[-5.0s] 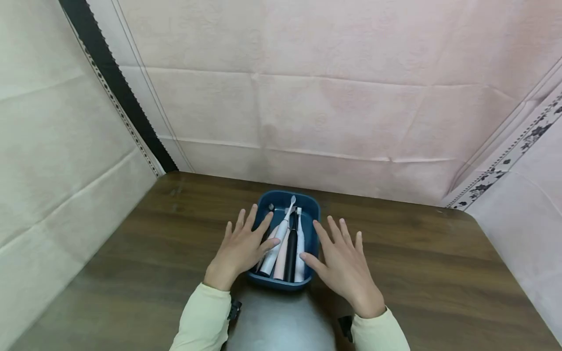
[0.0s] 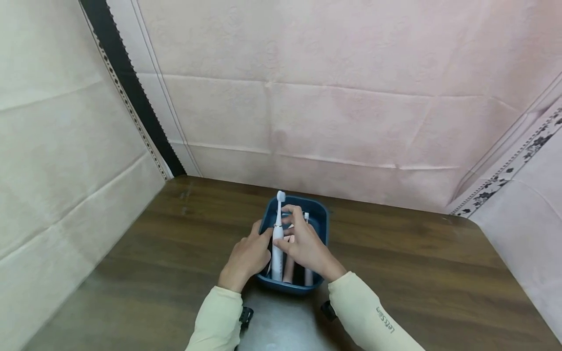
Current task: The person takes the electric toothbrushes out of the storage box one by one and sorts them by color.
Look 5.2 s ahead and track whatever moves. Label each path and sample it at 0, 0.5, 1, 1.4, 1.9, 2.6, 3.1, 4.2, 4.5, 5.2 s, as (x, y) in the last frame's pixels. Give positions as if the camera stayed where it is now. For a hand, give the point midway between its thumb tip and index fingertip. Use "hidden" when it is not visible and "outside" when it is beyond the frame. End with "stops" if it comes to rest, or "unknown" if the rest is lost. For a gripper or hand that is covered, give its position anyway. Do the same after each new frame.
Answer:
white electric toothbrush: (278, 236) (280, 237) (287, 233) (294, 227) (306, 214) (309, 211) (317, 210) (341, 200) (345, 202) (363, 201)
right hand: (275, 226) (276, 226) (285, 220) (293, 215) (307, 204) (310, 201) (317, 199) (342, 192) (346, 192) (366, 192)

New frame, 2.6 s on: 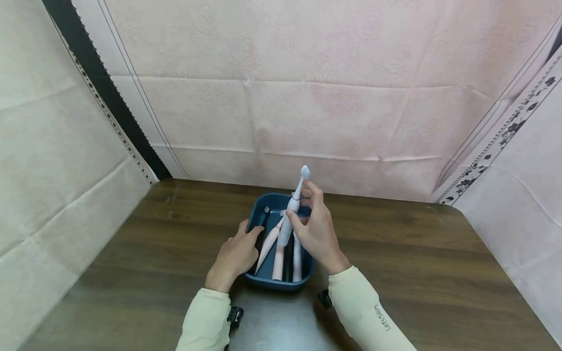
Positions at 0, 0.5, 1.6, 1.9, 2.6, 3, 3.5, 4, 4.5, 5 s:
white electric toothbrush: (292, 208) (300, 206) (323, 196) (327, 197) (345, 195) (343, 198) (340, 203) (339, 205) stops
right hand: (293, 198) (300, 196) (324, 187) (329, 187) (348, 186) (345, 189) (341, 193) (340, 195) (339, 197) (337, 199)

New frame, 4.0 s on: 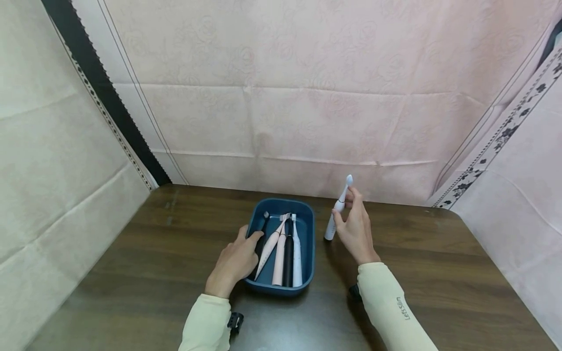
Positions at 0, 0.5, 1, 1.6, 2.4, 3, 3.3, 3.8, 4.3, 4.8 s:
right hand: (339, 199) (338, 201) (336, 203) (334, 205) (347, 203) (357, 193) (355, 190) (317, 191) (290, 210) (288, 225)

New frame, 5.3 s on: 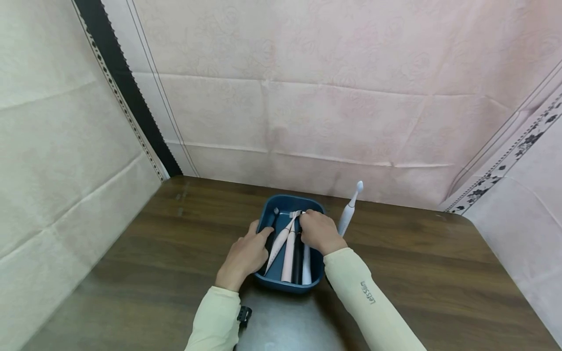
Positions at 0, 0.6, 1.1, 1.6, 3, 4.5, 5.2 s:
white electric toothbrush: (306, 250) (306, 249) (306, 250) (306, 249) (306, 227) (313, 209) (321, 206)
right hand: (302, 233) (300, 233) (299, 237) (298, 233) (296, 210) (307, 197) (315, 196)

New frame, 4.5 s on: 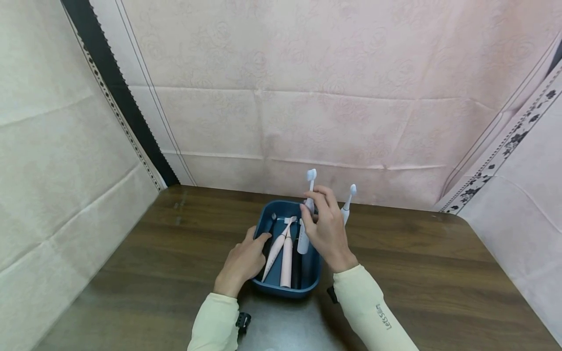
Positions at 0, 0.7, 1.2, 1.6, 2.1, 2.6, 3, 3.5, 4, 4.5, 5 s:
white electric toothbrush: (307, 213) (315, 209) (331, 209) (347, 211) (368, 213) (371, 212) (367, 212) (359, 213) (356, 213) stops
right hand: (301, 201) (309, 199) (327, 197) (343, 199) (366, 201) (370, 201) (366, 202) (357, 202) (354, 203) (354, 209) (355, 211)

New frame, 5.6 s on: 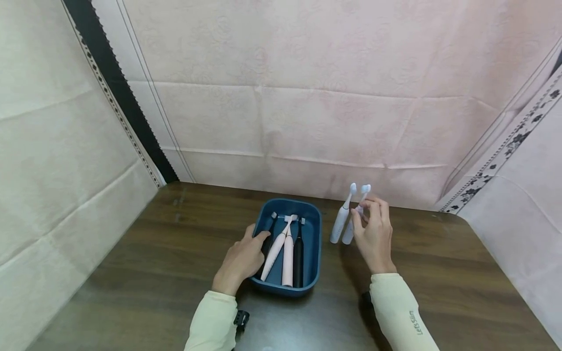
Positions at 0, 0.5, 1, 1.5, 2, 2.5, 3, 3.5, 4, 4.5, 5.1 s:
black electric toothbrush: (299, 253) (299, 253) (299, 253) (299, 253) (299, 253) (299, 253) (298, 253) (300, 254) (300, 253) (298, 247) (297, 237)
right hand: (356, 209) (360, 219) (364, 225) (340, 219) (309, 211) (292, 224) (288, 236) (291, 238) (293, 241) (287, 232) (286, 229)

